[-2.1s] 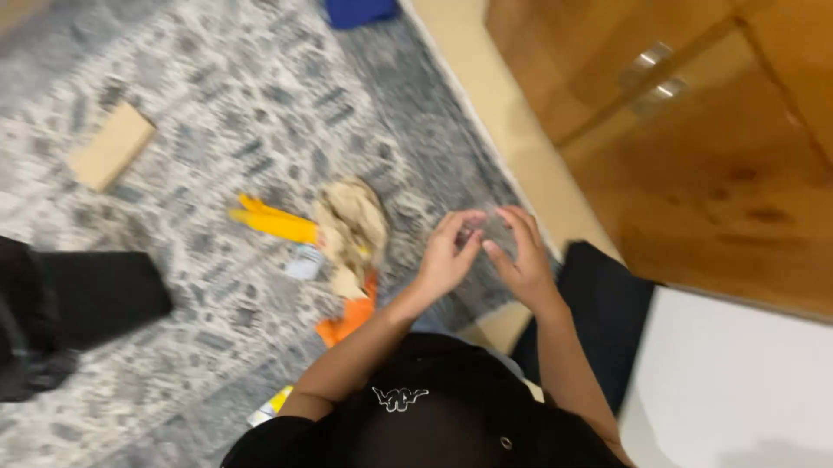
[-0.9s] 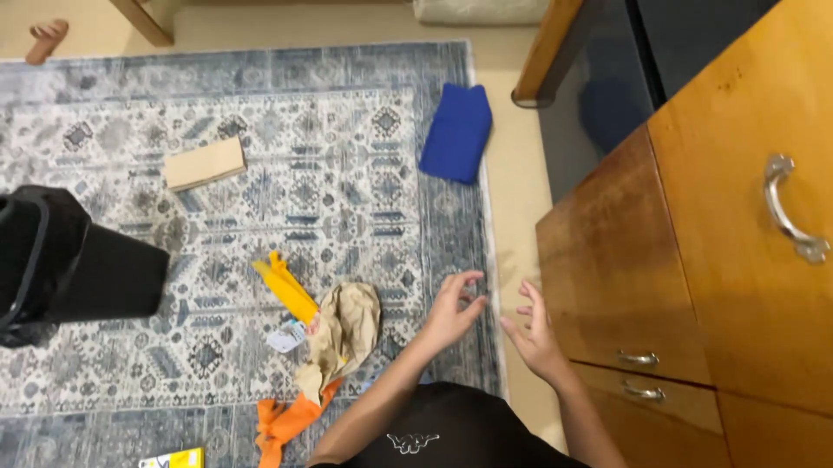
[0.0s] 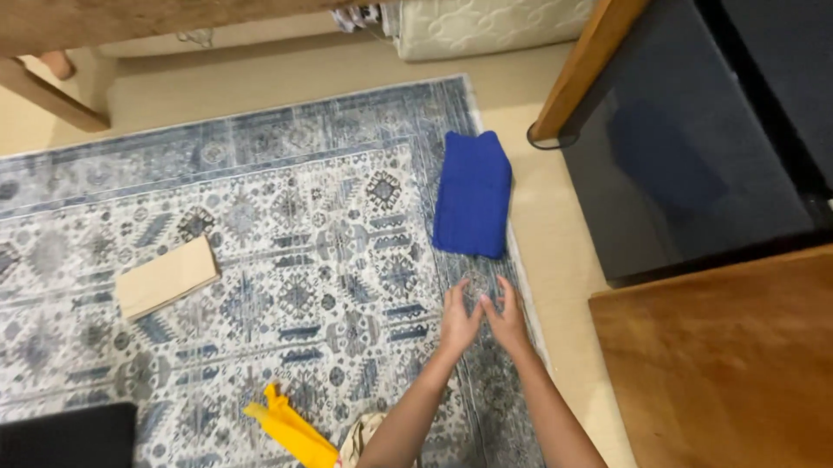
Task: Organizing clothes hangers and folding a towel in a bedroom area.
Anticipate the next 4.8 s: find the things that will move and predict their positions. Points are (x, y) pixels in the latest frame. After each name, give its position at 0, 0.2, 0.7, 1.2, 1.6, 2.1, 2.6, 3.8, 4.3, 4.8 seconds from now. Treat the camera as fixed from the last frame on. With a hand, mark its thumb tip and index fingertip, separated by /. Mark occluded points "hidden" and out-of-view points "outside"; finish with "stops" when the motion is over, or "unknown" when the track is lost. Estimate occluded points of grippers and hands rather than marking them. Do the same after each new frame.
blue towel: (472, 195) (472, 195) (472, 195) (472, 195) (471, 203) (456, 294) (474, 351) outside outside outside
left hand: (481, 301)/(465, 280) (479, 294)/(464, 274) (481, 291)/(453, 273) (485, 285)/(461, 267) (471, 283)/(453, 273) (464, 338)/(464, 337) (477, 360)/(469, 366) (520, 465)/outside outside outside
right hand: (483, 299)/(500, 276) (482, 293)/(498, 273) (476, 289)/(492, 272) (491, 266)/(498, 255) (480, 277)/(488, 261) (458, 358)/(464, 345) (517, 411)/(517, 394) outside outside outside

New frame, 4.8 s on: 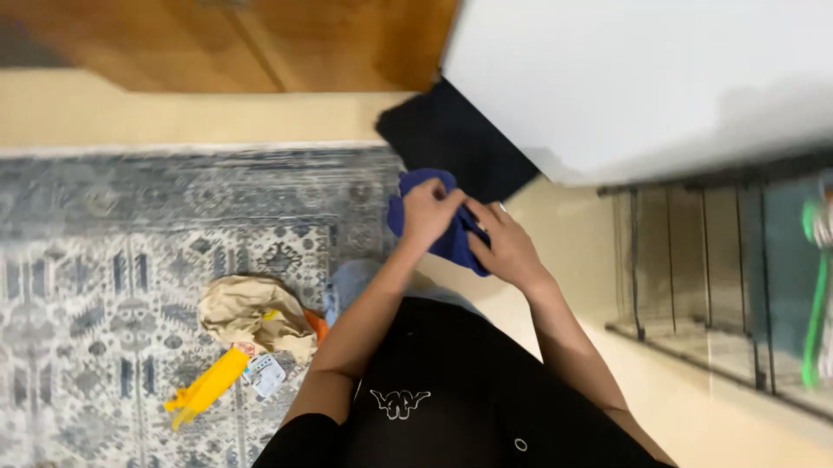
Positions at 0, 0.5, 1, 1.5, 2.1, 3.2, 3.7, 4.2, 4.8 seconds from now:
blue towel: (445, 229) (583, 267) (609, 231) (577, 221) (579, 229) (685, 278) (664, 261) (630, 246) (631, 251)
left hand: (460, 190)/(445, 200) (588, 231)/(570, 227) (617, 189)/(600, 189) (581, 183)/(560, 188) (597, 204)/(580, 205) (597, 263)/(593, 251) (577, 234)/(571, 248) (586, 199)/(604, 221) (600, 246)/(604, 221)
right hand: (466, 239)/(464, 199) (683, 272)/(708, 260) (672, 116)/(742, 97) (584, 186)/(589, 166) (599, 254)/(610, 213) (763, 303)/(765, 285) (764, 294)/(779, 279) (623, 293)/(635, 273) (651, 276)/(666, 278)

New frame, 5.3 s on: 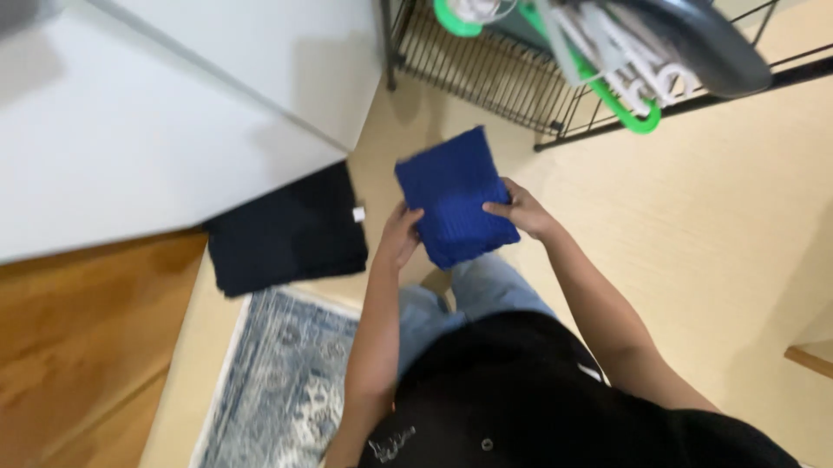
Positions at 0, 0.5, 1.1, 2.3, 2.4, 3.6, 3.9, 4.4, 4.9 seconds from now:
blue towel: (456, 198) (442, 167) (456, 111) (477, 32) (479, 24) (510, 84) stops
bunch of plastic clothes hangers: (612, 45) (612, 45) (612, 45) (612, 45) (612, 45) outside outside outside (562, 3)
left hand: (420, 212)/(420, 195) (439, 181)/(414, 170) (441, 126)/(423, 118) (448, 44)/(417, 22) (450, 54)/(413, 35) (536, 98)/(523, 77) (577, 47)/(535, 44) (618, 33)/(535, 38) (616, 27)/(543, 32)
right hand: (484, 205)/(482, 183) (477, 181)/(504, 181) (482, 138)/(481, 126) (505, 61)/(516, 53) (508, 53)/(526, 45) (760, 60)/(789, 31) (700, 34)/outside (708, 31)/(713, 24) outside

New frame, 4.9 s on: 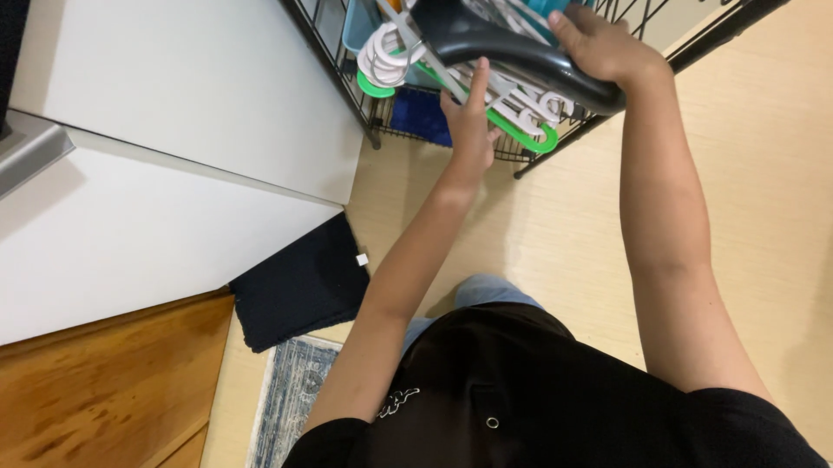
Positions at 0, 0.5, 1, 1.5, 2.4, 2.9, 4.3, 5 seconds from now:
bunch of plastic clothes hangers: (475, 55) (464, 61) (451, 68) (431, 69) (440, 172) (412, 256) (427, 126) (438, 127)
left hand: (480, 69)/(450, 80) (460, 65)/(424, 82) (462, 61)/(419, 71) (440, 65)/(397, 73) (460, 219)/(411, 196) (453, 321)/(408, 304) (434, 151)/(410, 135) (427, 155)/(411, 148)
right hand: (553, 19)/(570, 7) (524, 51)/(545, 51) (513, 82)/(503, 62) (482, 90)/(485, 61) (488, 261)/(514, 187) (480, 350)/(490, 284) (430, 172)/(462, 143) (436, 166)/(465, 145)

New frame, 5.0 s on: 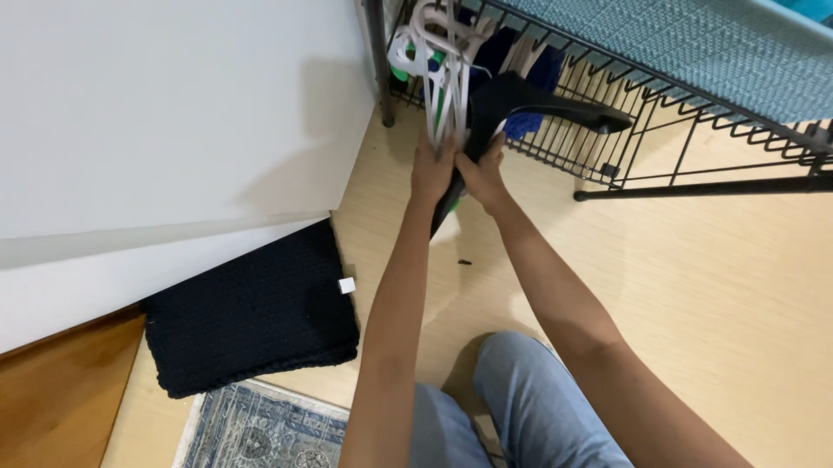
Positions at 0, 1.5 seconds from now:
left hand: (453, 137)/(429, 121) (442, 169)/(430, 157)
right hand: (458, 154)/(501, 129) (465, 137)/(483, 98)

